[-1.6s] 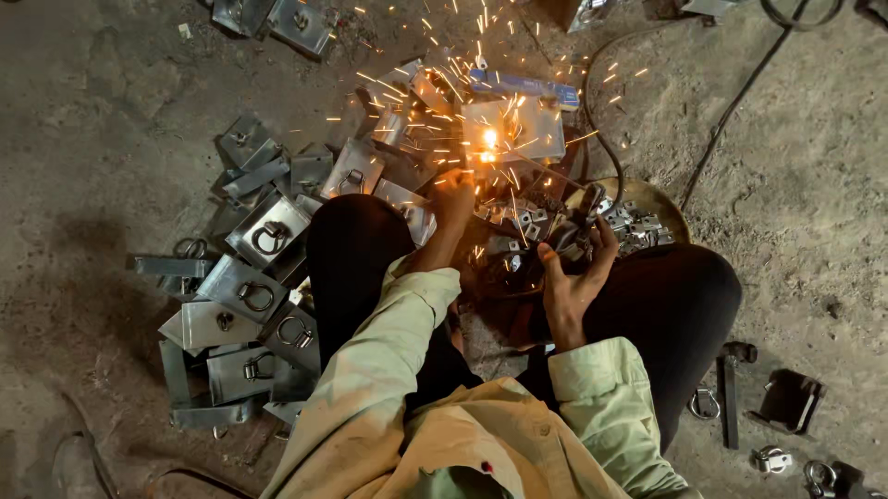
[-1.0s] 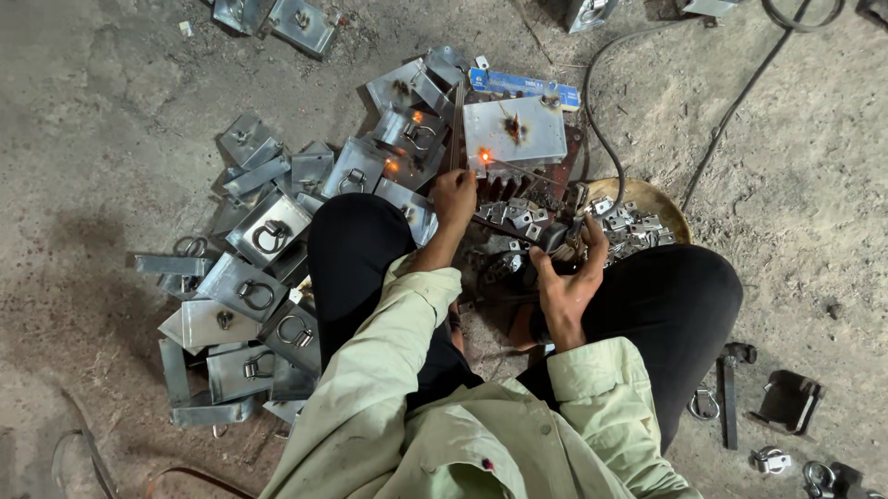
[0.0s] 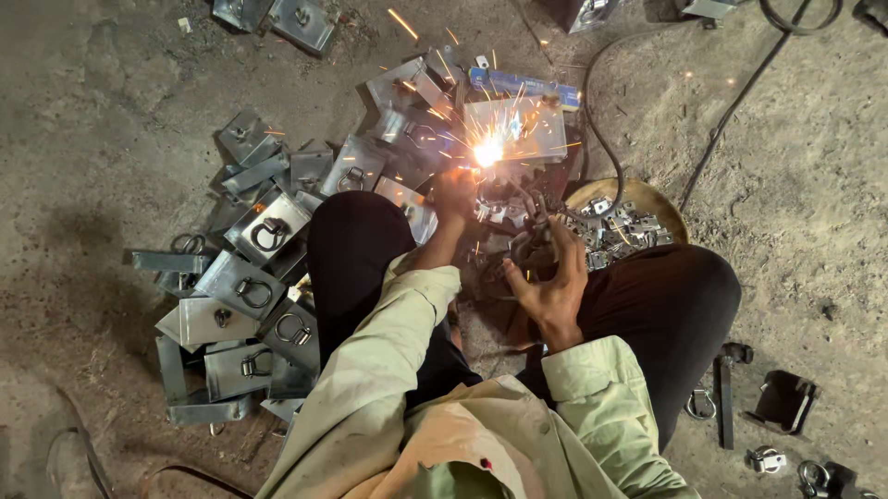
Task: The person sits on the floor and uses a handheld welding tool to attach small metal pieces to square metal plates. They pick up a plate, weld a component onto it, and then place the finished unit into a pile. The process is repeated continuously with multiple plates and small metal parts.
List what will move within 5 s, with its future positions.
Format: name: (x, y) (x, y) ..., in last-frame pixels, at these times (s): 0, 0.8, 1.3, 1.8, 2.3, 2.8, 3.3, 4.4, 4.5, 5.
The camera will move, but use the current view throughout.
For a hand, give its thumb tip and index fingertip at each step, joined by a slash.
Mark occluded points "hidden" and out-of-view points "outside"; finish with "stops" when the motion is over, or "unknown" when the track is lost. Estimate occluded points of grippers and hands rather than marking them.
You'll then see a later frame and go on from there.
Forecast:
welding electrode holder: (537, 236) (613, 242) (619, 240) (629, 217) (570, 217) (563, 213) (573, 215) (643, 204) (641, 205) (637, 215)
square metal plate with ring: (515, 130) (516, 136) (495, 157) (488, 122) (476, 118) (476, 114) (482, 113) (479, 107) (479, 109) outside
small metal tab with hole: hidden (481, 173) (518, 203) (529, 153) hidden hidden hidden hidden hidden hidden
left hand: (468, 168)/(466, 171) (459, 148)/(451, 155) (448, 161)/(461, 172) (462, 147)/(467, 151) (464, 145)/(468, 147) (469, 146)/(471, 135) (471, 149)/(472, 144) (474, 145)/(473, 138) (479, 144)/(477, 136) outside
right hand: (511, 260)/(555, 219) (648, 232)/(615, 226) (647, 230)/(614, 222) (583, 238)/(640, 210) (541, 252)/(593, 197) (539, 249)/(587, 190) (547, 246)/(594, 182) (599, 226)/(664, 202) (599, 225)/(661, 202) (603, 239)/(659, 210)

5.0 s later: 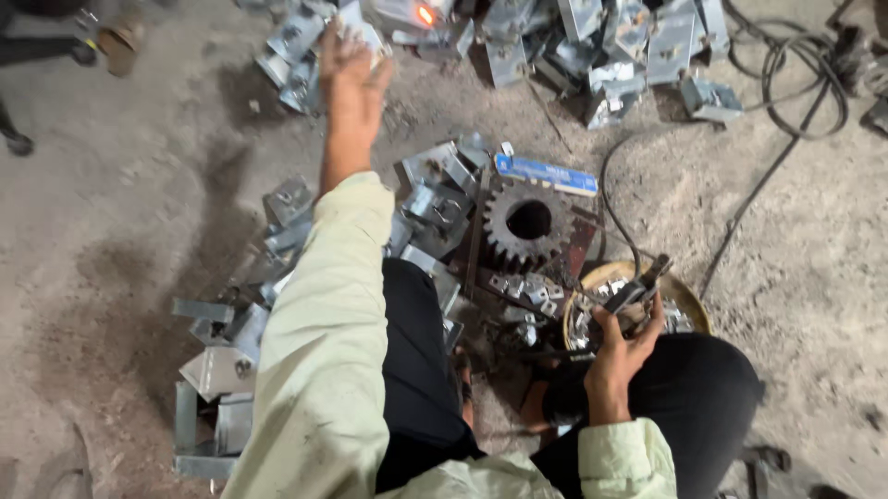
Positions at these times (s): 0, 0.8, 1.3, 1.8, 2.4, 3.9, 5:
welding electrode holder: (631, 292) (628, 280) (636, 292) (662, 311) (665, 298) (664, 304) (655, 293)
square metal plate with ring: hidden hidden hidden (335, 352) (247, 296) (530, 196) (530, 196)
left hand: (368, 60)/(342, 25) (307, 377)/(292, 366) (377, 384)/(371, 373) (327, 351)/(322, 347) (216, 310)/(223, 313) (439, 335)/(425, 328) (410, 284)/(404, 267)
right hand: (599, 312)/(652, 290) (599, 302)/(647, 280) (605, 311)/(655, 289) (630, 326)/(682, 303) (629, 319)/(688, 289) (632, 320)/(677, 298) (632, 306)/(669, 286)

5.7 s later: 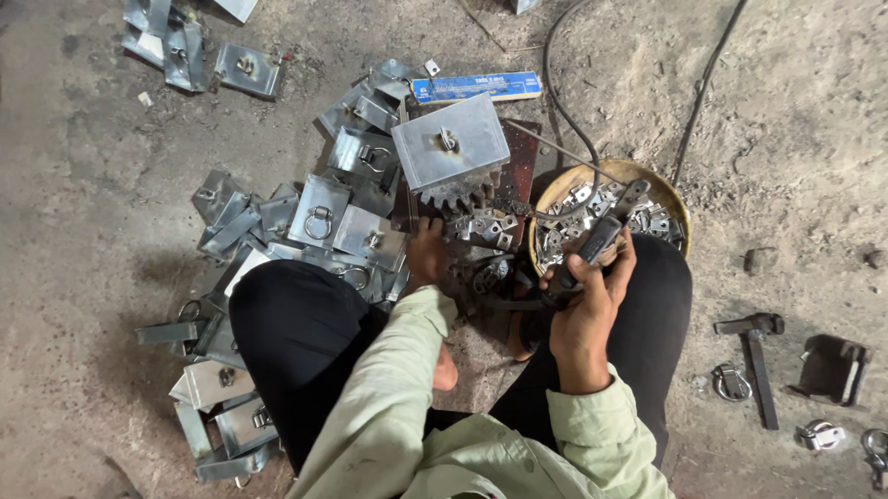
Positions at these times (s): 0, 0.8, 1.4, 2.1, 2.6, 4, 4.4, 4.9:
welding electrode holder: (605, 233) (555, 249) (506, 253) (497, 252) (496, 255) (485, 266) (550, 247) (573, 234)
left hand: (441, 240)/(439, 226) (433, 193)/(424, 198) (435, 185)/(437, 193) (436, 185)/(439, 192) (439, 184)/(447, 187) (440, 187)/(434, 181) (431, 180)/(435, 187) (400, 139)/(386, 131)
right hand: (576, 261)/(619, 219) (520, 284)/(579, 234) (477, 287)/(539, 235) (472, 293)/(524, 240) (472, 294)/(525, 237) (465, 295)/(504, 237) (500, 272)/(569, 229) (540, 266)/(586, 227)

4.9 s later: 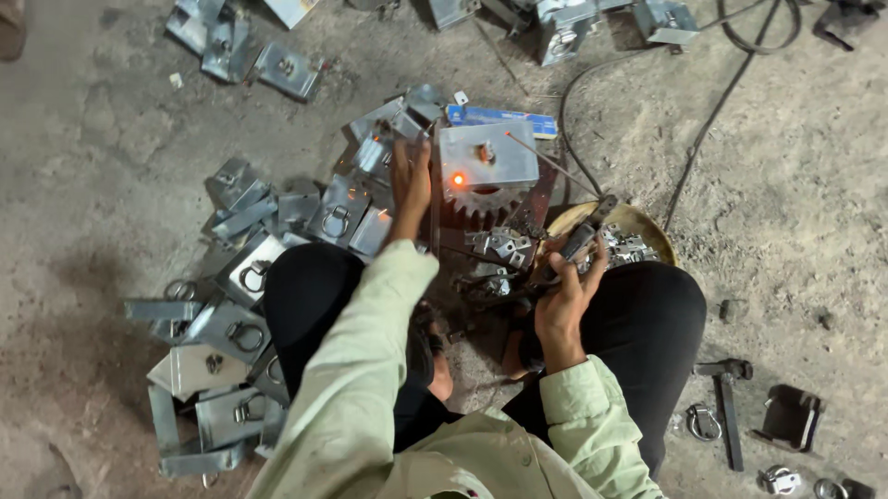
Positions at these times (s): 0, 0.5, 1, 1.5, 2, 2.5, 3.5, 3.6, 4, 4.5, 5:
welding electrode holder: (584, 234) (598, 240) (578, 248) (532, 253) (513, 261) (517, 256) (600, 244) (601, 246) (618, 241) (601, 235) (599, 238)
square metal plate with ring: (488, 154) (464, 177) (454, 169) (444, 167) (443, 166) (442, 159) (469, 166) (477, 170) stops
small metal tab with hole: (452, 191) (477, 224) (505, 186) (491, 188) hidden hidden (511, 136) (512, 129) stops
left hand: (427, 146)/(412, 139) (403, 182)/(418, 192) (425, 202)/(433, 200) (434, 198)/(438, 202) (432, 198)/(433, 190) (434, 198)/(434, 192) (488, 204)/(488, 204) (498, 201)/(498, 208) (474, 240)/(460, 241) (477, 248)/(459, 235) (470, 249)/(442, 232)
right hand: (555, 258)/(594, 230) (570, 260)/(613, 237) (539, 269)/(604, 238) (512, 290)/(548, 243) (498, 286)/(527, 239) (500, 288)/(530, 238) (555, 266)/(628, 251) (557, 269)/(629, 252) (572, 260)/(642, 250) (557, 261)/(622, 243) (558, 263)/(621, 245)

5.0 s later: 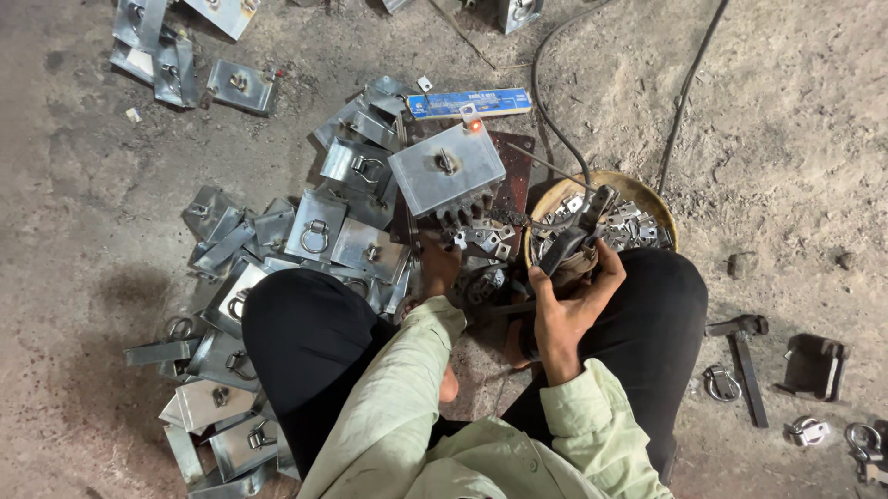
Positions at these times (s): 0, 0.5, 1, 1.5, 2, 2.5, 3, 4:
welding electrode holder: (574, 237) (578, 238) (572, 236) (582, 245) (569, 257) (547, 270) (524, 248) (471, 263)
small metal tab with hole: hidden hidden hidden hidden (435, 217) (407, 213) (424, 201) (425, 199)
left hand: (459, 244)/(428, 230) (467, 260)/(454, 254) (461, 246)/(448, 247) (475, 273)/(481, 251) (440, 221)/(433, 214) (417, 206)/(411, 204) (423, 207)/(421, 215) (417, 200)/(424, 213)
right hand: (534, 269)/(598, 242) (539, 272)/(603, 245) (536, 271)/(597, 243) (546, 276)/(606, 251) (613, 259)/(558, 238) (577, 268)/(543, 248) (498, 279)/(538, 239) (460, 295)/(502, 260)

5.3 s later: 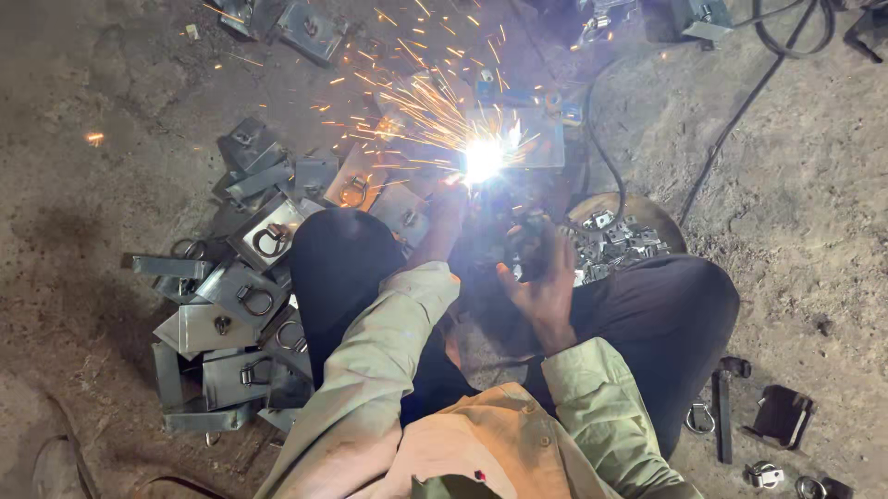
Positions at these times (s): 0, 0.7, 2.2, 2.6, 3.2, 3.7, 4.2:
welding electrode holder: (527, 243) (574, 229) (573, 235) (558, 237) (560, 242) (560, 241) (575, 238)
square metal plate with ring: (515, 139) (515, 139) (497, 130) (494, 127) (507, 124) stops
small metal tab with hole: hidden (476, 174) (525, 173) (530, 170) hidden hidden hidden
left hand: (468, 182)/(469, 188) (469, 174)/(470, 190) (468, 160)/(468, 157) (471, 158)/(472, 155) (474, 171)/(468, 148) (474, 160)/(472, 152) (470, 158)/(471, 154)
right hand: (501, 267)/(544, 217) (539, 250)/(602, 220) (536, 264)/(604, 218) (532, 270)/(590, 215) (532, 266)/(588, 212) (532, 268)/(587, 212) (543, 256)/(607, 215)

